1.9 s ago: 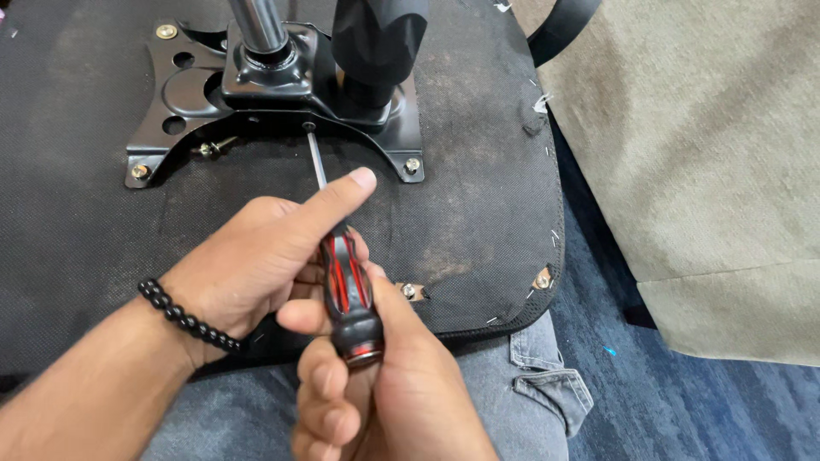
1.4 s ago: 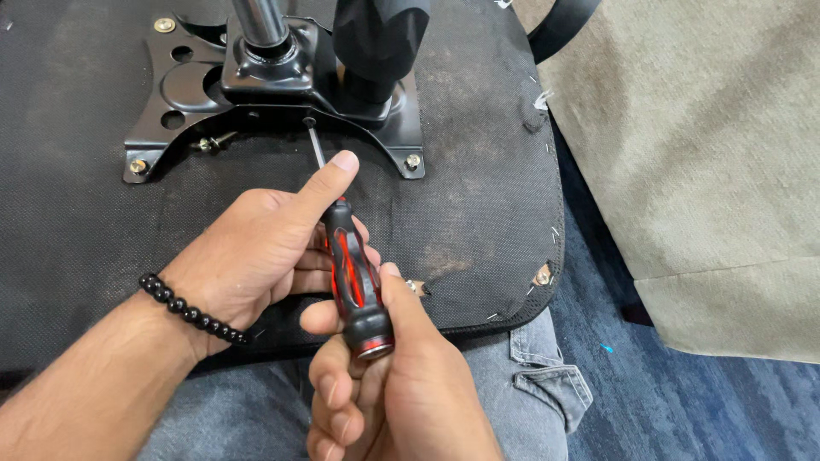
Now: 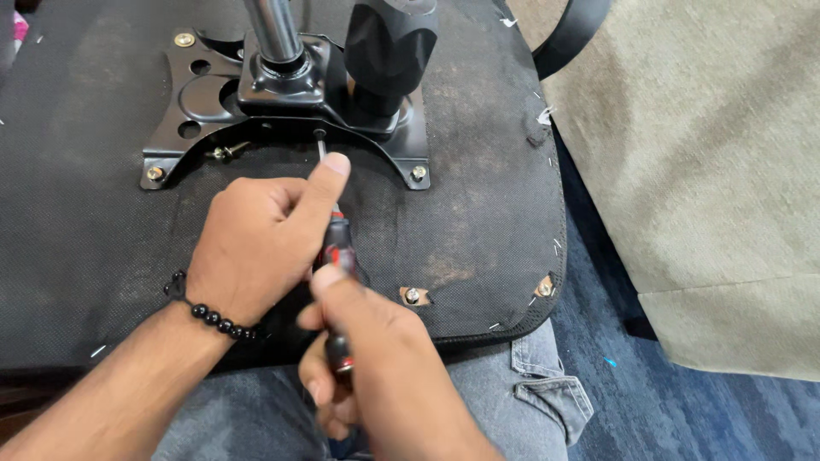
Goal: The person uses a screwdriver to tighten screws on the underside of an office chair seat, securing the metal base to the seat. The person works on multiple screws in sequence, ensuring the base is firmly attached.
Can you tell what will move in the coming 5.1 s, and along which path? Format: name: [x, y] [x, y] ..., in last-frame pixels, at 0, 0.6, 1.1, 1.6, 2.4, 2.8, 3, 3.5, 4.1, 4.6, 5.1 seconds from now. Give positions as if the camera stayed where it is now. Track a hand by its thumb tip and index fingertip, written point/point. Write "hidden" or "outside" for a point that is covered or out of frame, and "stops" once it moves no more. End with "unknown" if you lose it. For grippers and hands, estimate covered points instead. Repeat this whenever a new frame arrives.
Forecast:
red and black screwdriver: [336, 250] [334, 254] [329, 256] [315, 261] [324, 267] [333, 254] [332, 259] [326, 258] [321, 256] [315, 253] [309, 267]
left hand: [335, 168]/[324, 239] [332, 169]/[330, 228] [358, 315]/[344, 191] [350, 412]/[275, 174] [362, 380]/[281, 175] [367, 383]/[285, 178] [364, 383]/[278, 176] [352, 379]/[285, 177] [349, 373]/[303, 183] [347, 329]/[311, 192] [370, 392]/[289, 195]
right hand: [332, 275]/[305, 329] [312, 277]/[353, 310] [327, 254]/[326, 244] [329, 246]/[303, 235] [324, 239]/[310, 286] [313, 246]/[310, 287] [342, 227]/[296, 279] [340, 224]/[296, 282] [331, 224]/[306, 291] [304, 267]/[326, 300] [311, 240]/[300, 288]

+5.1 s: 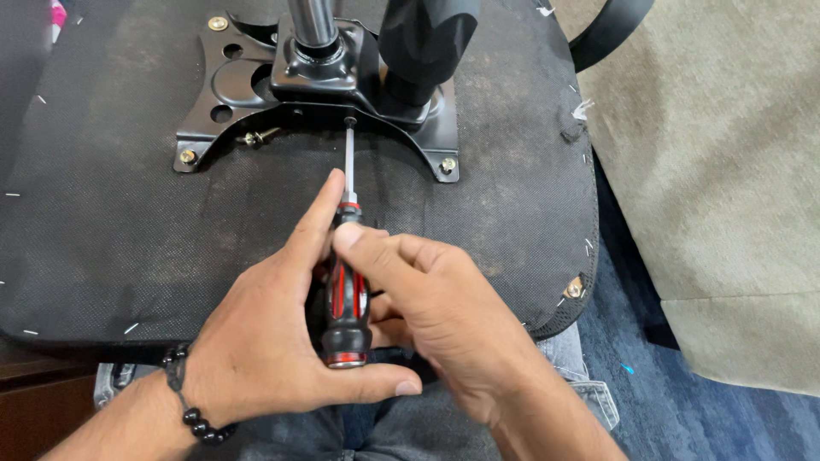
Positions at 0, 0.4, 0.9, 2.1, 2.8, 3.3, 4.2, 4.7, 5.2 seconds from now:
red and black screwdriver: [347, 256] [354, 254] [360, 251] [370, 240] [364, 253] [361, 247] [370, 254] [372, 248] [367, 242]
left hand: [402, 385]/[328, 184] [403, 379]/[336, 180] [405, 384]/[345, 181] [399, 370]/[350, 185] [402, 371]/[338, 179] [393, 368]/[346, 179] [386, 369]/[349, 177] [386, 364]/[352, 177] [373, 367]/[350, 184]
right hand: [354, 229]/[338, 276] [362, 235]/[337, 276] [369, 229]/[343, 276] [355, 237]/[354, 277] [353, 218]/[338, 262] [348, 223]/[341, 276] [378, 209]/[387, 281] [374, 211]/[370, 275] [379, 187]/[330, 227]

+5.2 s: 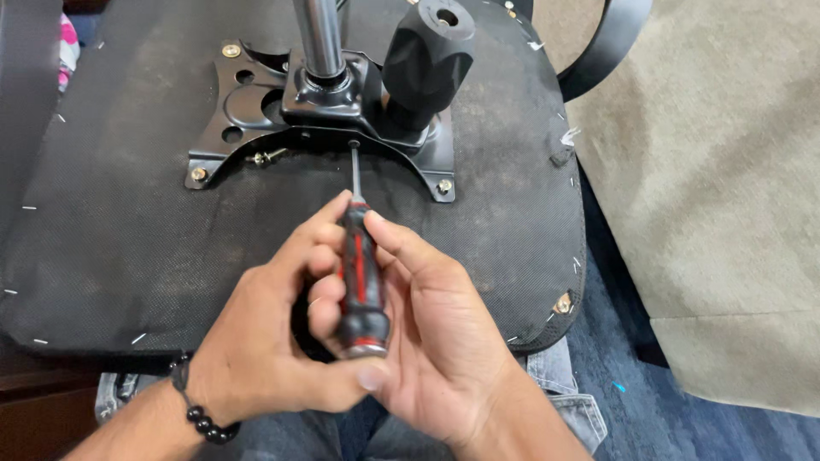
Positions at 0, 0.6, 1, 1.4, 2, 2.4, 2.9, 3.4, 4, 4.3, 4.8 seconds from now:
red and black screwdriver: [360, 254] [455, 250] [522, 236] [559, 187] [489, 38] [435, 70] [554, 61] [559, 42] [564, 20] [551, 95] [542, 109]
left hand: [366, 374]/[343, 199] [393, 294]/[365, 207] [455, 209]/[456, 157] [451, 192]/[454, 172] [442, 182]/[435, 180] [448, 181]/[433, 182] [436, 182]/[434, 174] [437, 171]/[444, 163] [455, 173]/[449, 172] [468, 187]/[447, 144] [462, 189]/[439, 141]
right hand: [371, 202]/[325, 239] [438, 298]/[453, 249] [516, 275]/[541, 234] [532, 206]/[566, 163] [482, 45]/[508, 25] [472, 22]/[469, 24] [527, 18]/[527, 31] outside/[485, 34] outside outside/[637, 5] outside/[595, 39]

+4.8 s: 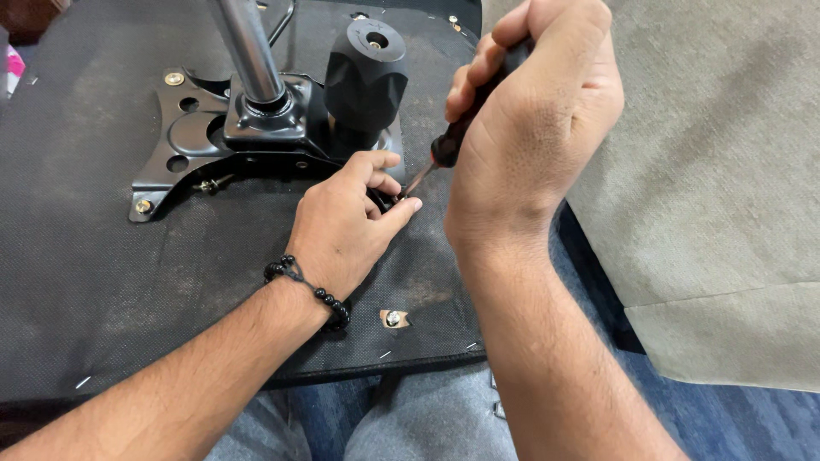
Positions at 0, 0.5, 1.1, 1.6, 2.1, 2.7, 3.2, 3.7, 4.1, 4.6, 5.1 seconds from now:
red and black screwdriver: [461, 128] [414, 108] [393, 105] [401, 145] [373, 85] [423, 110] [421, 111] [417, 118] [412, 124] [417, 91] [423, 55]
left hand: [415, 205]/[390, 159] [415, 198]/[399, 175] [406, 189]/[405, 186] [411, 191]/[407, 172] [401, 191]/[402, 186] [404, 185]/[404, 174] [410, 194]/[405, 189] [412, 188]/[403, 181] [420, 181]/[417, 191] [407, 201]/[405, 188] [393, 181]/[385, 183]
right hand: [571, 10]/[500, 61] outside/[431, 37] outside/[352, 40] outside/[406, 84] outside/[367, 66] [388, 136]/[426, 139] [377, 141]/[435, 109] [393, 43]/[378, 94] outside/[373, 72] [360, 27]/[349, 81] [364, 1]/[370, 121]

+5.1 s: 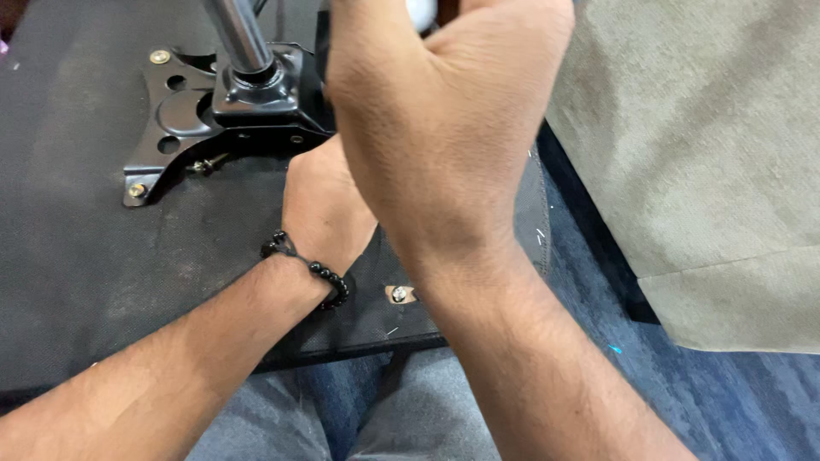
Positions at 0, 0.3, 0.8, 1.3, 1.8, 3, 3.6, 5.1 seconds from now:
red and black screwdriver: [420, 18] [429, 42] [444, 81] [416, 75] [388, 70] hidden [427, 84] [419, 86]
left hand: [392, 160]/[384, 162] [400, 161]/[391, 164] [419, 166]/[413, 158] [409, 188]/[401, 175] [400, 175]/[402, 167] [407, 168]/[405, 173] [414, 169]/[415, 153] [411, 168]/[417, 155]
right hand: outside/[365, 85] outside/[345, 78] outside/[442, 46] outside/[373, 71] [358, 42]/[338, 131] outside/[359, 39] outside/[397, 24] outside/[408, 26]

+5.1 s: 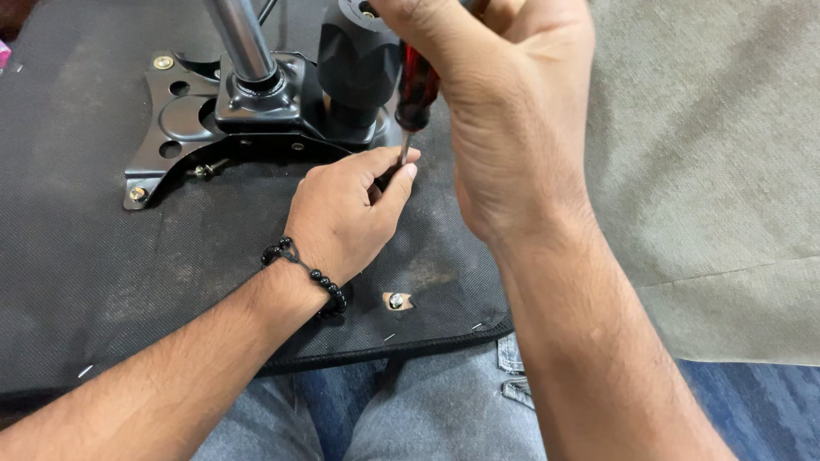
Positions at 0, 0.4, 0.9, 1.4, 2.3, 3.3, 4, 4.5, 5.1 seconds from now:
red and black screwdriver: [416, 90] [438, 83] [439, 86] [436, 81] [437, 83] [394, 111] [397, 67] [399, 33] [403, 96]
left hand: [409, 170]/[414, 157] [409, 172]/[413, 158] [416, 164]/[409, 161] [415, 164]/[406, 156] [411, 175]/[404, 157] [410, 174]/[405, 157] [395, 178]/[388, 184] [411, 176]/[400, 174] [410, 174]/[404, 159]
right hand: outside/[407, 32] outside/[449, 7] outside/[430, 22] outside/[442, 32] [475, 1]/[437, 10] outside/[373, 7] outside/[315, 53] [326, 0]/[343, 53] [378, 5]/[371, 78]

